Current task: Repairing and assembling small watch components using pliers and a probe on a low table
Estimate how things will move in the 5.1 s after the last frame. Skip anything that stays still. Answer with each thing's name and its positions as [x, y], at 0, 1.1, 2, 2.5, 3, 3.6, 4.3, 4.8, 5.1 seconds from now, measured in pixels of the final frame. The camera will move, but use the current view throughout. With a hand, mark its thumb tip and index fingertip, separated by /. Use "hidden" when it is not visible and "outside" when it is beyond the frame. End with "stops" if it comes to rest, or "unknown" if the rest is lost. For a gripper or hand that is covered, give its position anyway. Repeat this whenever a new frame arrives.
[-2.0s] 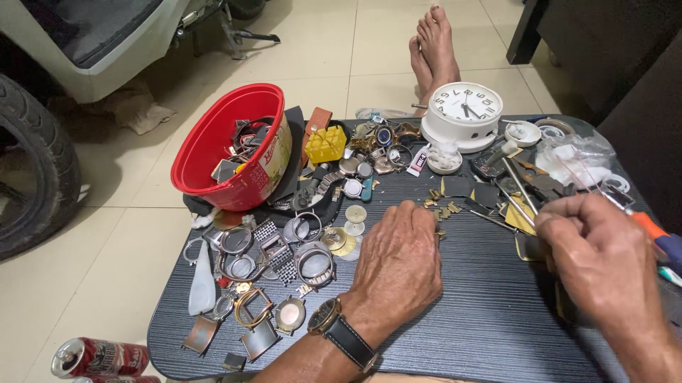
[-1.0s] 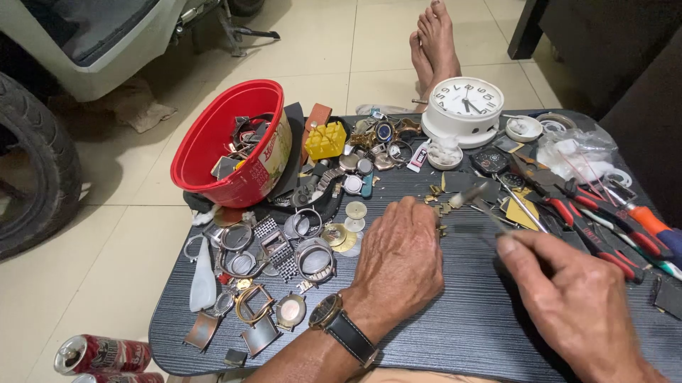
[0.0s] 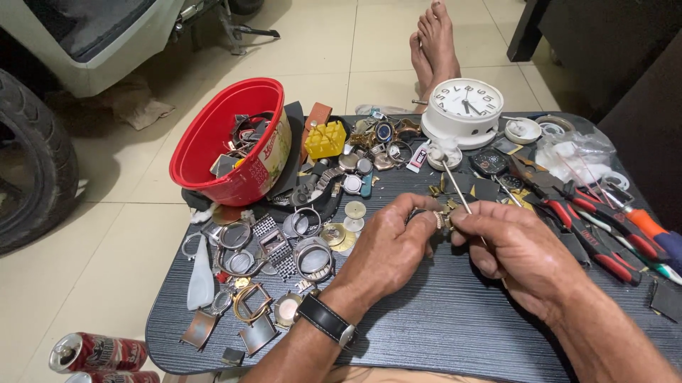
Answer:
small watchmaker's hammer with thin metal handle: [467, 209] [468, 206] [467, 207] [470, 206] [471, 206] [469, 193] [486, 225] [485, 235] [499, 250]
left hand: [427, 219]/[437, 213] [429, 221]/[440, 216] [432, 223]/[441, 218] [430, 222]/[442, 218] [438, 224]/[441, 228] [429, 227]/[430, 230] [431, 221]/[428, 223] [432, 237]/[432, 231] [433, 236]/[431, 236]
right hand: [462, 219]/[453, 229] [461, 216]/[453, 225] [460, 220]/[457, 226] [461, 217]/[457, 224] [457, 218]/[455, 223] [471, 209]/[454, 215] [490, 240]/[483, 260] [494, 249]/[487, 263] [505, 272]/[508, 266]

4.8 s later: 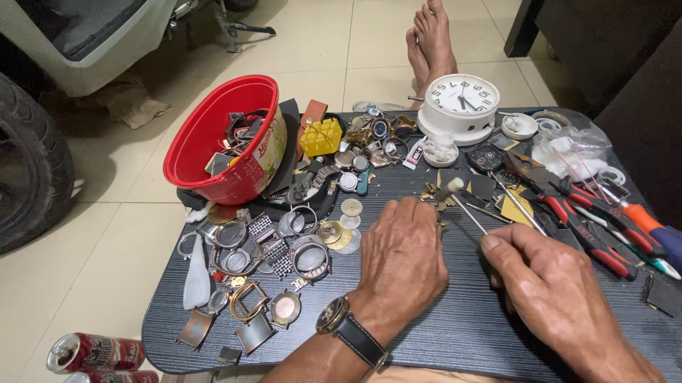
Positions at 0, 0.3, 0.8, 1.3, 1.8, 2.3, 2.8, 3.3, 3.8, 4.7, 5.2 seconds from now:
small watchmaker's hammer with thin metal handle: [483, 231] [497, 246] [507, 233] [494, 244] [486, 226] [456, 196] stops
gold watch case with bracelet links: [441, 221] [442, 224] [442, 225] [441, 226] [441, 213] [433, 213] [419, 210] [426, 214] [434, 225] [426, 229] [431, 231]
left hand: [430, 234]/[430, 228] [431, 232]/[429, 233] [431, 233]/[431, 233] [432, 231]/[430, 228] [439, 220]/[440, 217] [439, 220]/[440, 217] [412, 209]/[425, 199] [422, 214]/[433, 206] [425, 209]/[428, 219] [407, 203]/[409, 212] [419, 206]/[422, 210]
right hand: [492, 246]/[485, 260] [503, 269]/[507, 262] [519, 258]/[524, 248] [501, 264]/[507, 264] [496, 234]/[499, 230] [459, 217]/[455, 218] [455, 222]/[457, 223] [445, 218]/[438, 218] [445, 220]/[439, 223] [436, 222]/[428, 228] [440, 221]/[435, 232]

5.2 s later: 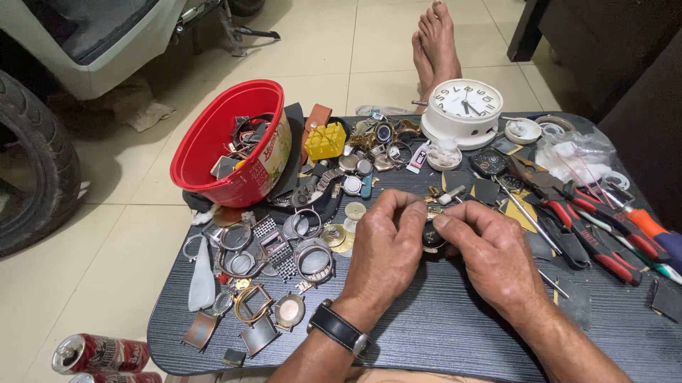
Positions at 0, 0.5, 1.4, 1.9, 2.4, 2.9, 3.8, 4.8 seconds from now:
gold watch case with bracelet links: [433, 234] [433, 233] [460, 233] [433, 221] [431, 223] [422, 216] [417, 203] [429, 209]
red and black pliers: [555, 205] [555, 205] [555, 205] [559, 189] [555, 193] [526, 216] [470, 224] [464, 230]
left hand: [421, 210]/[423, 214] [414, 207]/[415, 219] [453, 224]/[456, 211] [426, 204]/[428, 204] [427, 203]/[431, 203] [410, 196]/[418, 197] [402, 183]/[410, 194] [421, 188]/[427, 202]
right hand: [442, 225]/[436, 235] [441, 227]/[432, 233] [467, 211]/[455, 200] [555, 205]/[578, 183] [545, 214]/[583, 180] [552, 193]/[536, 190] [468, 248]/[454, 229] [453, 249]/[439, 226]

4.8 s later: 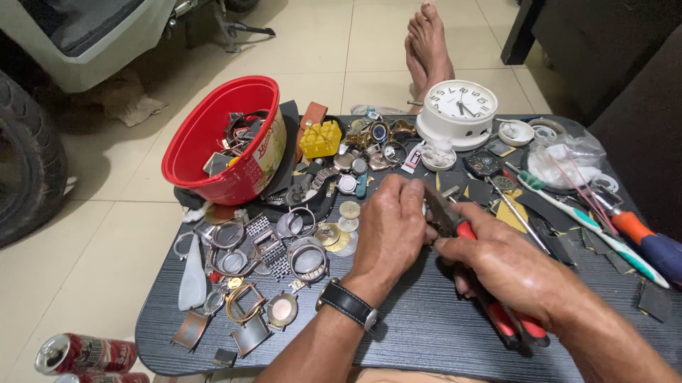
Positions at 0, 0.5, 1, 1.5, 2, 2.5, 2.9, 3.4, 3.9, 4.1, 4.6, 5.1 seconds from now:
gold watch case with bracelet links: [424, 210] hidden hidden hidden hidden [389, 191] [382, 192] [397, 192] [406, 194] [406, 195] [437, 215] [444, 213]
red and black pliers: [459, 231] [438, 234] [435, 230] [432, 231] [434, 230] [438, 231] [453, 230] [543, 191] [535, 197] [547, 207] stops
left hand: [417, 188]/[422, 202] [399, 183]/[400, 196] [389, 179]/[395, 195] [390, 180]/[395, 194] [388, 179]/[395, 193] [401, 186]/[401, 194] [395, 185]/[400, 189] [407, 195]/[412, 185] [422, 191]/[422, 182] [423, 192]/[423, 179] [448, 218]/[450, 180] [440, 206]/[440, 204]
right hand: [448, 249]/[434, 227] [434, 257]/[420, 227] [423, 261]/[400, 231] [417, 260]/[418, 219] [419, 259]/[405, 226] [424, 255]/[420, 223] [449, 256]/[427, 229] [533, 217]/[565, 177] [530, 213]/[548, 190] [525, 200]/[544, 172] [453, 204]/[446, 189] [453, 211]/[450, 192]

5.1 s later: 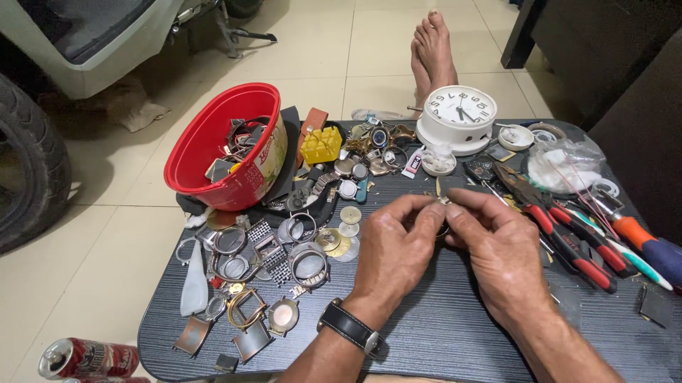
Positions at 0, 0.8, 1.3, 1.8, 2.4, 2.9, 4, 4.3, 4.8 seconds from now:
gold watch case with bracelet links: [441, 218] [413, 215] [428, 224] [439, 225] [439, 224] [440, 224] [435, 224] [435, 219] [430, 227]
left hand: [437, 212]/[438, 210] [405, 198]/[412, 205] [413, 210]/[423, 211] [429, 220]/[432, 224] [430, 223]/[436, 225] [425, 218]/[434, 224] [435, 224]/[435, 231] [427, 227]/[428, 229] [427, 240]/[422, 237]
right hand: [450, 216]/[448, 197] [443, 236]/[458, 231] [447, 243]/[446, 241] [451, 219]/[441, 206] [452, 224]/[440, 212] [454, 223]/[441, 212] [455, 226]/[444, 213] [450, 226]/[440, 214] [449, 241]/[432, 232]

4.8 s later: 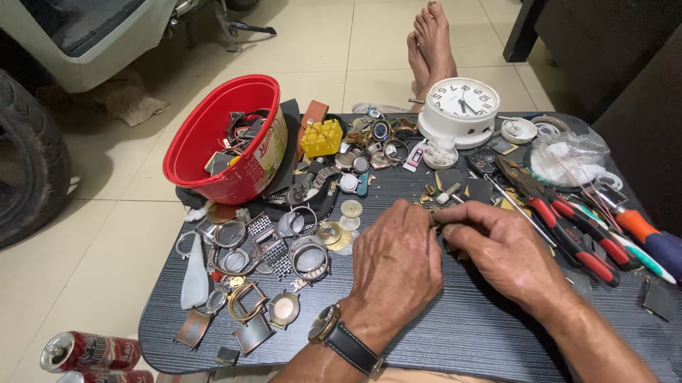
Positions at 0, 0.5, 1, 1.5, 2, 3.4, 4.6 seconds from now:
small watchmaker's hammer with thin metal handle: [456, 198] [456, 198] [456, 198] [484, 220] [496, 231] [512, 237] [515, 226]
right hand: [453, 235]/[435, 226] [446, 243]/[440, 228] [465, 229]/[461, 213] [500, 224]/[513, 236] [506, 245]/[504, 244] [513, 252]/[524, 248] [517, 253]/[530, 248]

